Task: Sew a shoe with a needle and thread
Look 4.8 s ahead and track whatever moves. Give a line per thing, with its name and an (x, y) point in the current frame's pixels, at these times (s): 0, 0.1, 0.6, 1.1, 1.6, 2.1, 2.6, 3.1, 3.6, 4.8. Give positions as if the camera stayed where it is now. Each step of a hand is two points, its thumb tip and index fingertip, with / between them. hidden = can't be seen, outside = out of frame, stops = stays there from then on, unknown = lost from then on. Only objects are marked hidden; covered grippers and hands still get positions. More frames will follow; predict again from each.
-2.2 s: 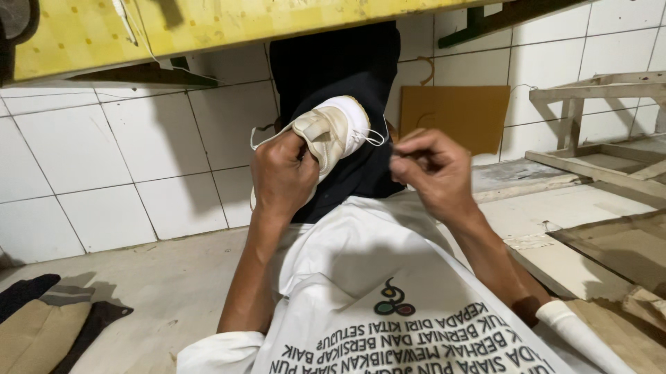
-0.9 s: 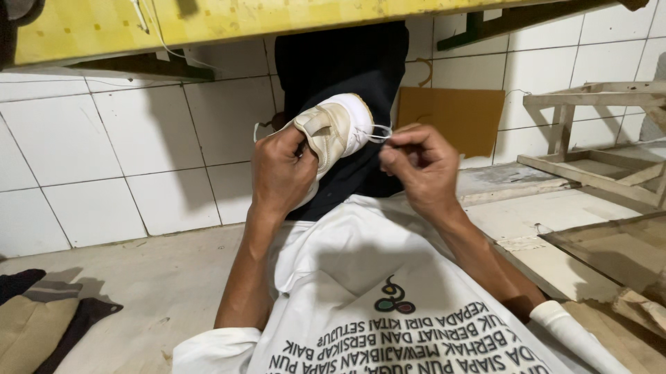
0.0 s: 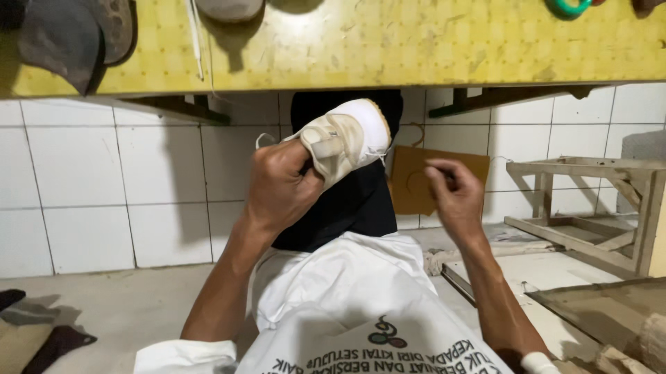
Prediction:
cream and white sneaker with brown toe: (344, 140) (345, 135) (361, 118) (360, 100) (354, 85) (357, 87) (357, 87) (357, 86) (354, 102) (360, 117)
white sewing thread: (381, 155) (384, 149) (426, 90) (396, 42) (388, 58) (391, 52) (393, 63) hidden hidden hidden
left hand: (322, 157)/(311, 176) (325, 153)/(316, 167) (340, 127)/(347, 133) (348, 111)/(357, 107) (271, 144)/(278, 148) (332, 106)/(346, 98) (337, 99)/(330, 119) (334, 88)/(327, 115) (252, 138)/(240, 131) (368, 64)/(373, 67)
right hand: (431, 177)/(429, 169) (419, 162)/(405, 159) (450, 85)/(455, 80) (395, 16)/(404, 12) (392, 30)/(405, 33) (404, 31)/(413, 33) (407, 36)/(416, 42) (400, 43)/(412, 48) (397, 12)/(408, 19) unknown

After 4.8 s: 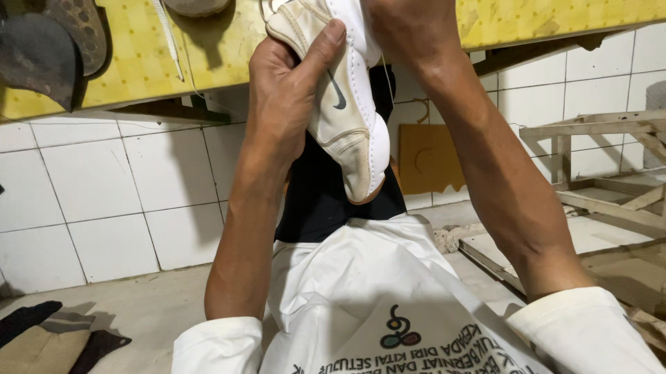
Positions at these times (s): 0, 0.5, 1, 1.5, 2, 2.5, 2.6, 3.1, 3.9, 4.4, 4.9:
cream and white sneaker with brown toe: (341, 93) (342, 107) (322, 135) (313, 150) (321, 142) (314, 141) (315, 140) (325, 131) (306, 126) (334, 132) (331, 125)
left hand: (340, 33)/(348, 37) (330, 18)/(331, 37) (292, 81)/(302, 91) (261, 156)/(272, 147) (262, 151)/(271, 145) (263, 151)/(270, 145) (263, 150)/(269, 144) (305, 165)/(292, 153) (313, 173)/(288, 141) (317, 168)/(314, 141) (322, 154)/(321, 129)

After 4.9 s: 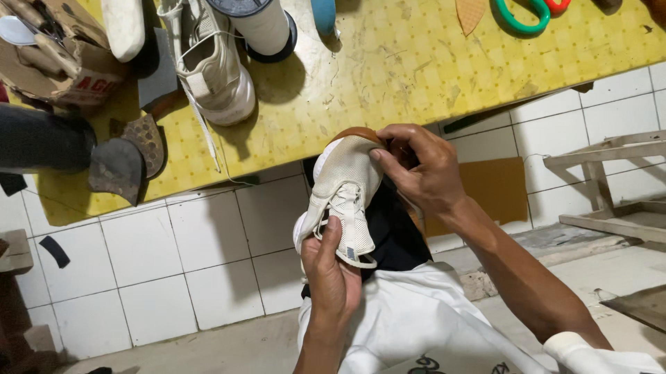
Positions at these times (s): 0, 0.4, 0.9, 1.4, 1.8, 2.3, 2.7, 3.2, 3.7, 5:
cream and white sneaker with brown toe: (341, 195) (343, 194) (341, 196) (342, 195) (338, 194) (339, 196) (340, 194) (336, 195) (332, 196) (325, 200)
thin sewing awl needle: hidden hidden hidden hidden (455, 70) hidden hidden hidden hidden (413, 79)
white sewing thread: hidden (404, 147) (394, 159) hidden hidden hidden hidden hidden hidden hidden
right hand: (376, 158)/(382, 141) (411, 157)/(397, 137) (414, 149)/(407, 125) (409, 98)/(432, 94) (415, 105)/(423, 86) (402, 157)/(400, 135) (410, 153)/(396, 138) (411, 128)/(400, 110) (375, 147)/(360, 138) (391, 115)/(392, 107)

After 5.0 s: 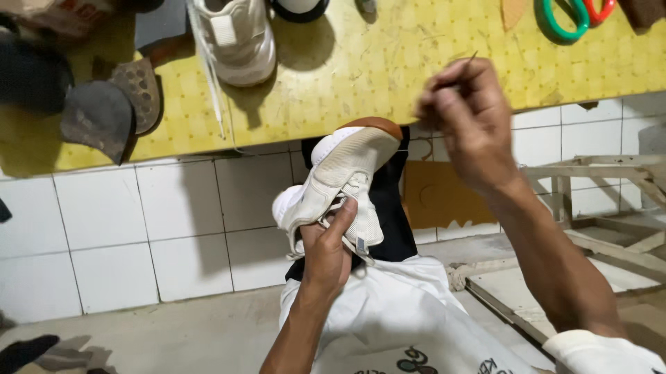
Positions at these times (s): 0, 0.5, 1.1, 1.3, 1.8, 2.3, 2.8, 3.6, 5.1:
cream and white sneaker with brown toe: (338, 182) (320, 202) (322, 209) (327, 211) (334, 213) (339, 210) (347, 209) (353, 212) (362, 211)
white sewing thread: hidden (403, 126) (369, 160) (373, 161) (349, 167) hidden hidden hidden hidden
left hand: (355, 205)/(339, 176) (368, 230)/(340, 195) (356, 247)/(343, 216) (359, 243)/(339, 207) (362, 237)/(337, 200) (349, 232)/(341, 202) (342, 225)/(342, 199) (359, 240)/(354, 211) (341, 227)/(357, 214)
right hand: (435, 101)/(438, 92) (416, 165)/(398, 145) (423, 222)/(412, 193) (426, 211)/(412, 184) (428, 195)/(404, 168) (416, 173)/(393, 159) (404, 176)/(386, 156) (400, 170)/(396, 147) (417, 162)/(399, 153)

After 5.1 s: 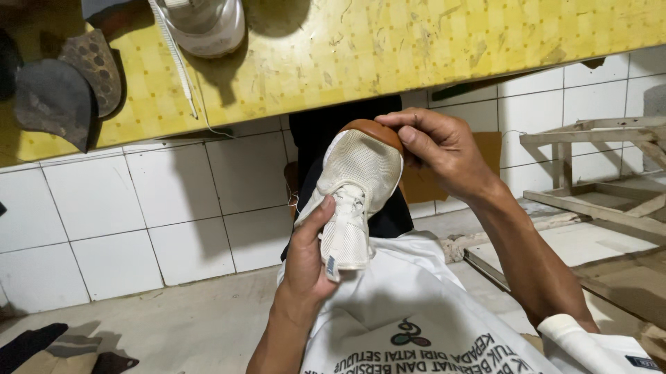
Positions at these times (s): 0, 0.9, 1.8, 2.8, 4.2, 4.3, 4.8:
cream and white sneaker with brown toe: (352, 189) (351, 157) (338, 159) (336, 200) (306, 161) stops
white sewing thread: hidden hidden hidden (338, 139) (371, 128) (372, 128) (368, 123)
left hand: (331, 207)/(348, 193) (369, 225)/(338, 230) (362, 239)/(334, 187) (344, 252)/(336, 245) (297, 163)/(313, 140) (302, 171)/(315, 143) (319, 175)/(322, 146)
right hand: (406, 135)/(388, 126) (440, 210)/(403, 155) (432, 204)/(396, 160) (407, 146)/(383, 147) (358, 175)/(341, 162) (359, 177)/(345, 164) (355, 173)/(347, 164)

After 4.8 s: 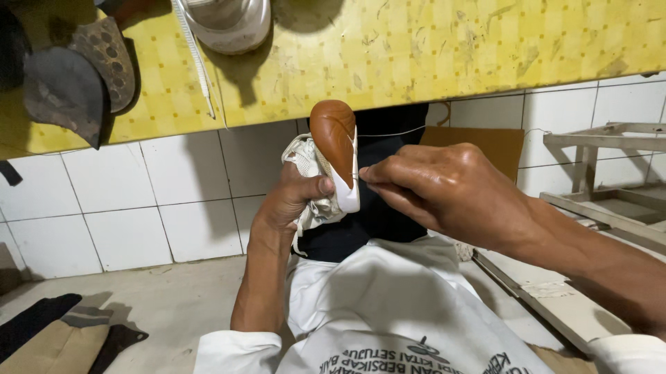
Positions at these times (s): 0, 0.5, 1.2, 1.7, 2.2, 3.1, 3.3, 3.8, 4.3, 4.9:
cream and white sneaker with brown toe: (325, 166) (323, 165) (325, 172) (408, 192) (408, 192) (369, 174) (368, 171) (372, 169) (370, 170) (365, 172)
white sewing thread: (393, 134) (390, 133) (393, 137) (333, 202) (332, 204) (296, 206) (296, 204) (292, 208) (286, 209) (284, 212)
left hand: (337, 189)/(341, 153) (335, 189)/(340, 149) (334, 183)/(344, 164) (394, 176)/(427, 179) (391, 159)/(422, 157) (391, 170)/(392, 163) (389, 161)/(390, 156) (390, 170)/(392, 163) (387, 176)/(390, 167) (389, 179)/(389, 171)
right hand: (378, 193)/(369, 184) (369, 188)/(357, 182) (369, 200)/(378, 170) (420, 196)/(420, 163) (415, 190)/(418, 170) (417, 144)/(406, 124) (419, 142)/(406, 125) (424, 143)/(418, 127) (422, 137)/(414, 126) (413, 130)/(415, 129)

